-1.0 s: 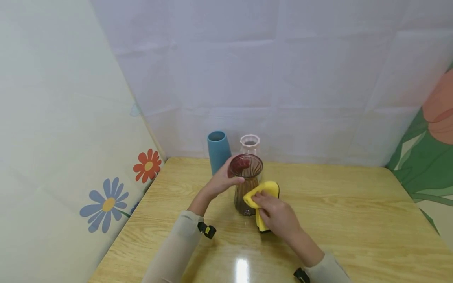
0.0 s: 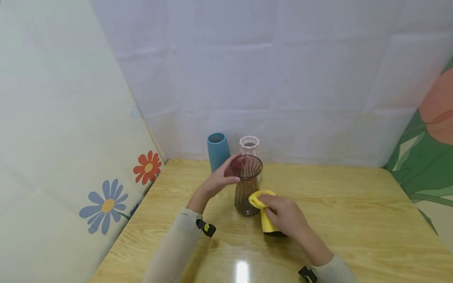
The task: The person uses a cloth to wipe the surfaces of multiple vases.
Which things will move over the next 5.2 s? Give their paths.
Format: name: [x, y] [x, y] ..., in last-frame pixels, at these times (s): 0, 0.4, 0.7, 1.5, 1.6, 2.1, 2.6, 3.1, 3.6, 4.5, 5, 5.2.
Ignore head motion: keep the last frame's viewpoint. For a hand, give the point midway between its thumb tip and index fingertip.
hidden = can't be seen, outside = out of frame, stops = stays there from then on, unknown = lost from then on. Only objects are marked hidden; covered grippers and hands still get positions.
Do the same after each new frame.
yellow cleaning cloth: [264, 209] [271, 189] [267, 187] [259, 193] [259, 193] [261, 194] [264, 199] [266, 203] [270, 199] [262, 190] stops
right hand: [254, 203] [266, 185] [261, 184] [249, 193] [249, 194] [248, 201] [249, 208] [249, 214] [264, 193] [255, 189] [251, 194] [250, 197]

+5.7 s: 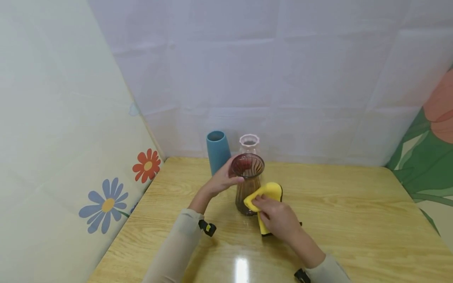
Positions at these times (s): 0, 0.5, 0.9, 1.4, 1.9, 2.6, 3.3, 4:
right hand: [248, 205] [249, 212] [250, 215] [263, 194] [257, 188] [247, 197] [245, 209] [258, 197]

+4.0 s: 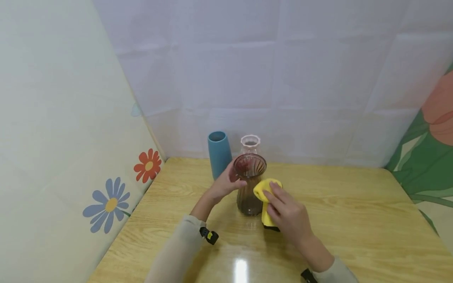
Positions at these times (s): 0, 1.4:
yellow cleaning cloth: [266, 200] [261, 190]
right hand: [259, 196] [248, 197]

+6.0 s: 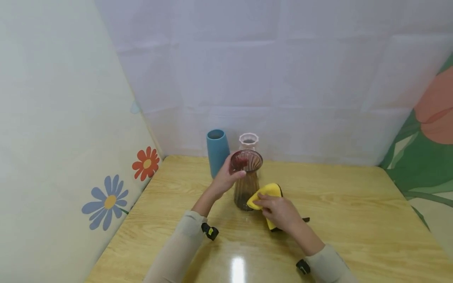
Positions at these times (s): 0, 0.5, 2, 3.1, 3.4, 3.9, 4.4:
dark red ribbed glass vase: hidden [248, 181] [257, 179] [267, 176] [270, 175] [272, 173] [276, 170]
yellow cleaning cloth: hidden [269, 197] [286, 198] [304, 197] [310, 197] [319, 197] [327, 194]

